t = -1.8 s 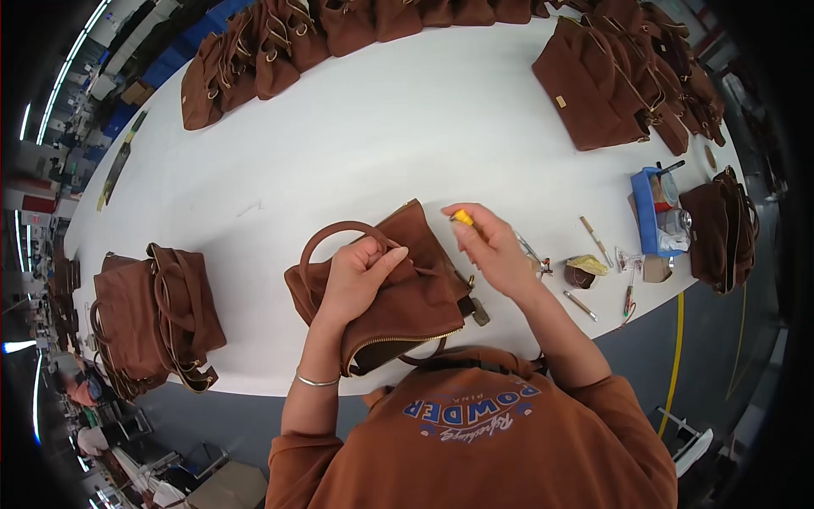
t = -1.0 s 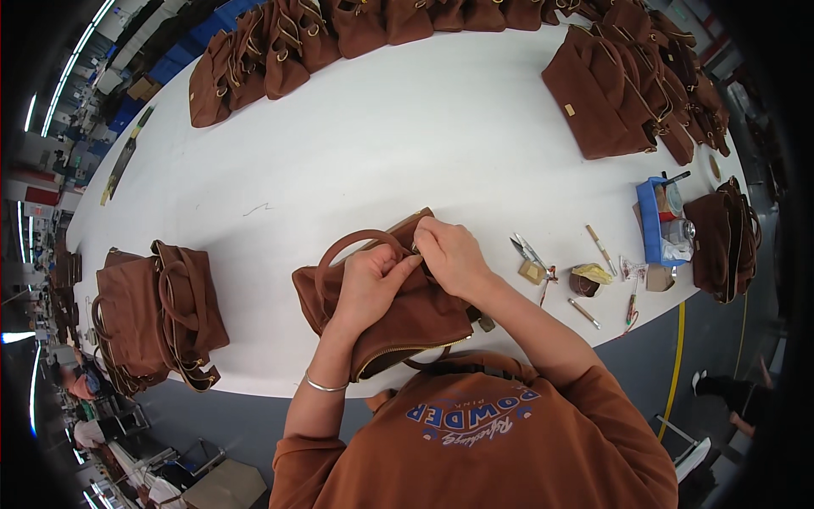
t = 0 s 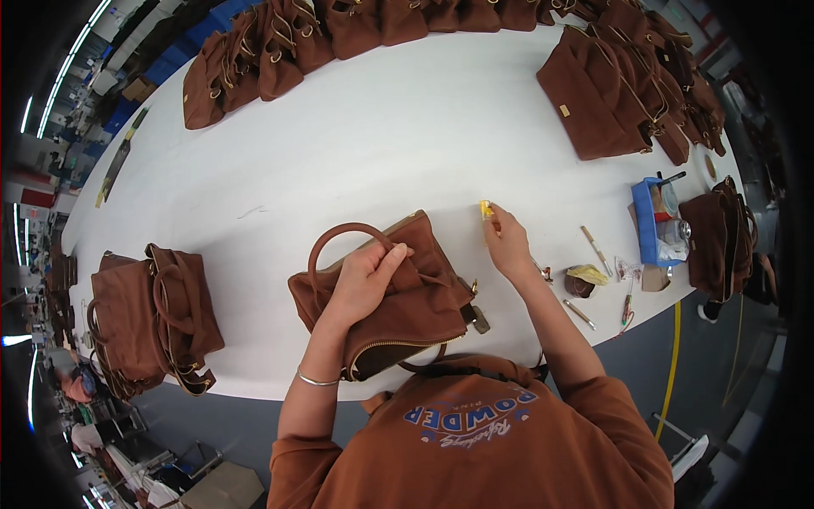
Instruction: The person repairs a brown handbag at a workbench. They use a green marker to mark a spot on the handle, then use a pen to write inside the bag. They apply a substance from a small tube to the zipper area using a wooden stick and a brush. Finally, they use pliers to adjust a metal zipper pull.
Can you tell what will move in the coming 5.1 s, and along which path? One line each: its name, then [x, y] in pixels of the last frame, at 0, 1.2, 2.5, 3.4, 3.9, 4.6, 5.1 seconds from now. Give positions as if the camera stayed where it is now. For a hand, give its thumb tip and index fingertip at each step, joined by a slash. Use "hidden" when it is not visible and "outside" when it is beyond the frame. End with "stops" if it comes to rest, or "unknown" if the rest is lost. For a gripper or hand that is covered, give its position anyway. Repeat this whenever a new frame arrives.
green pen-shaped tool with braided cord: [627, 308] [627, 308] [519, 229] [459, 211] [458, 212] [461, 225] [460, 225]
left hand: [403, 247]/[408, 257] [379, 231]/[395, 237] [418, 257]/[433, 260] [425, 258]/[440, 253] [424, 257]/[438, 263] stops
right hand: [489, 220]/[489, 212] [576, 314]/[576, 310] [485, 240]/[475, 227] [430, 234]/[435, 226] [425, 235]/[430, 233] [423, 241]/[421, 249] [421, 243]/[422, 247]

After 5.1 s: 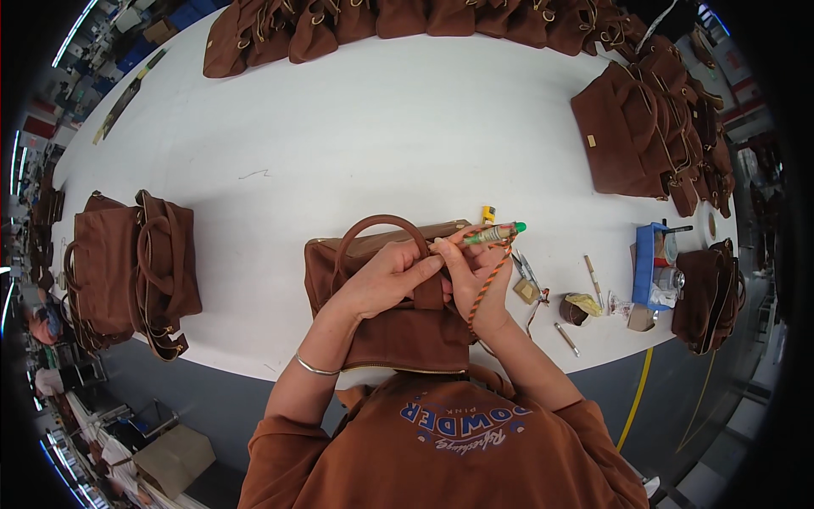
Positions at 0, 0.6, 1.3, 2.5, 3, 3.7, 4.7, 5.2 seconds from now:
green pen-shaped tool with braided cord: [491, 234] [495, 237] [511, 230] [493, 245] [486, 253] [494, 235] [454, 225] [463, 220]
left hand: [444, 254]/[455, 263] [429, 245]/[438, 266] [417, 222]/[448, 256] [418, 230]/[435, 261] [422, 233]/[434, 264] [427, 239]/[427, 267] [431, 244]/[441, 266] [434, 243]/[440, 269]
right hand: [441, 243]/[439, 247] [443, 240]/[447, 242] [466, 233]/[461, 235] [441, 245]/[443, 247] [438, 249]/[445, 246] [446, 237]/[450, 239] [440, 247]/[458, 253] [441, 246]/[459, 250]

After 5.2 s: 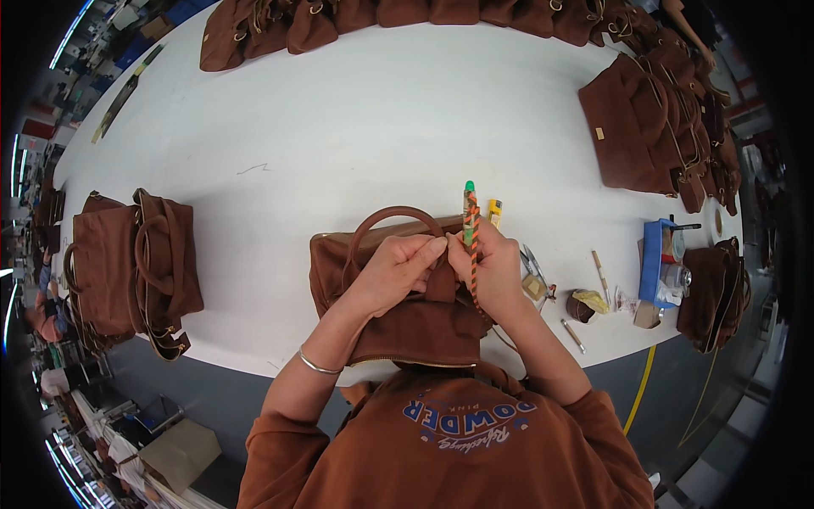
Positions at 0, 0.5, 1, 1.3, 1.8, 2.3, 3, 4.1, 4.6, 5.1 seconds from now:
brown handbag with gold zipper: [399, 294] [401, 294] [401, 293] [402, 293] [405, 288] [404, 257] [385, 256] [383, 264] [374, 263] [375, 257]
green pen-shaped tool with braided cord: [469, 215] [455, 197] [457, 193] [474, 186] [536, 255] [506, 266] stops
left hand: [440, 239]/[445, 266] [442, 236]/[454, 240] [443, 238]/[451, 246] [435, 229]/[452, 232] [426, 213]/[450, 222] [356, 155]/[403, 163] [361, 143]/[393, 167] [363, 166]/[398, 182] [305, 254]/[303, 242] [344, 269]/[321, 240]
right hand: [446, 241]/[465, 246] [441, 222]/[444, 233] [443, 217]/[453, 236] [455, 206]/[452, 221] [519, 271]/[521, 277] [521, 287]/[527, 278] [435, 286]/[441, 305] [361, 268]/[369, 258] [350, 252]/[366, 253] [348, 248]/[366, 250]

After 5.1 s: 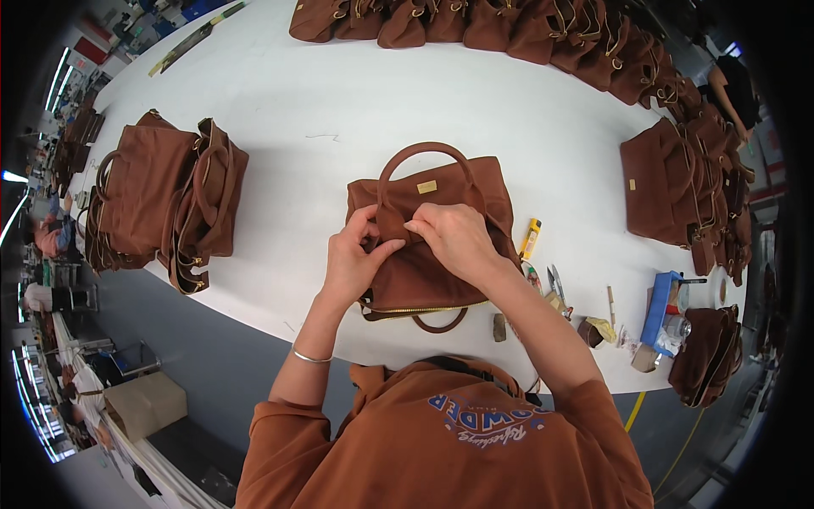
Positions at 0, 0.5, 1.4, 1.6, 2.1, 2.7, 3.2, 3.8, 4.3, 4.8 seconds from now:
brown handbag with gold zipper: [431, 238] [428, 239] [428, 240] [429, 246] [432, 244] [429, 232] [436, 222] [442, 237] [446, 227] [445, 224]
left hand: [398, 243]/[383, 212] [382, 219]/[374, 192] [339, 225]/[349, 232] [314, 248]/[325, 263] [286, 282]/[275, 268] [339, 290]/[349, 302] [357, 284]/[364, 296] [373, 270]/[379, 291] [371, 265]/[370, 252] [367, 261]/[368, 246]
right hand: [411, 223]/[426, 229] [407, 213]/[421, 220] [414, 223]/[424, 230] [443, 284]/[445, 275] [464, 283]/[451, 265] [445, 151]/[449, 151] [444, 152]/[454, 157] [452, 163]/[470, 165] [482, 162]/[486, 151] [505, 168]/[507, 161]

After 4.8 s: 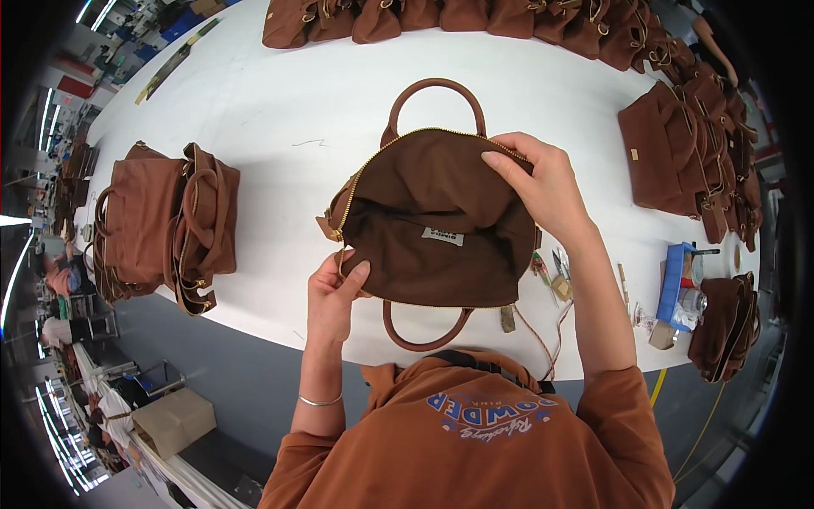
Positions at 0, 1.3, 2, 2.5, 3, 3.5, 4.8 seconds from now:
brown handbag with gold zipper: [435, 220] [421, 216] [418, 220] [425, 222] [437, 221] [429, 230] [428, 230]
black marker pen: [705, 252] [705, 252] [699, 254] [713, 269] [563, 191] [385, 210] [384, 213]
left hand: [362, 266]/[361, 250] [341, 236]/[340, 216] [337, 235]/[334, 219] [350, 238]/[342, 217] [347, 233]/[347, 215] [358, 251]/[346, 221] [368, 258]/[347, 219]
right hand: [489, 156]/[492, 147] [675, 275]/[673, 268] [689, 248]/[689, 254] [713, 259]/[706, 261] [543, 193]/[541, 190] [375, 228]/[369, 222] [372, 231]/[373, 230]

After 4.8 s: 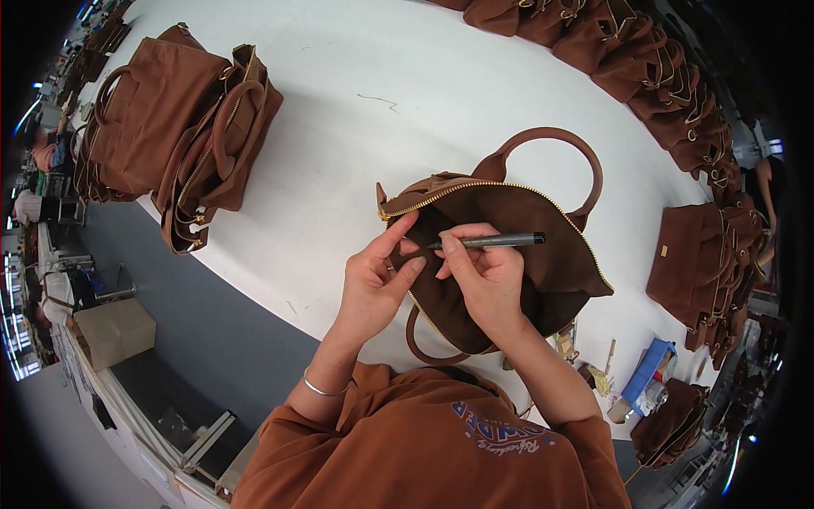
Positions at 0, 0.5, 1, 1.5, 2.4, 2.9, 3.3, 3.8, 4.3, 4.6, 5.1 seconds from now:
brown handbag with gold zipper: [496, 261] [495, 261] [494, 262] [494, 262] [494, 261] [482, 265] [482, 262] [489, 265] [506, 267] [513, 273] [516, 272]
black marker pen: [487, 241] [486, 241] [486, 244] [483, 247] [481, 249] [668, 342] [677, 384] [598, 351] [660, 397] [660, 406] [678, 366]
left hand: [419, 264]/[412, 212] [418, 264]/[414, 214] [420, 266]/[413, 214] [420, 266]/[412, 214] [420, 268]/[412, 214] [415, 263]/[407, 212] [423, 268]/[409, 222] [448, 309]/[433, 249] [458, 315]/[464, 272] [485, 376]/[474, 400] [457, 311]/[491, 353]
right hand: [445, 243]/[443, 240] [443, 243]/[443, 239] [444, 246]/[443, 244] [441, 249]/[441, 246] [440, 250]/[440, 248] [653, 325]/[647, 306] [677, 369]/[675, 353] [552, 328]/[601, 307] [663, 382]/[661, 367] [663, 396]/[660, 390] [678, 355]/[673, 357]

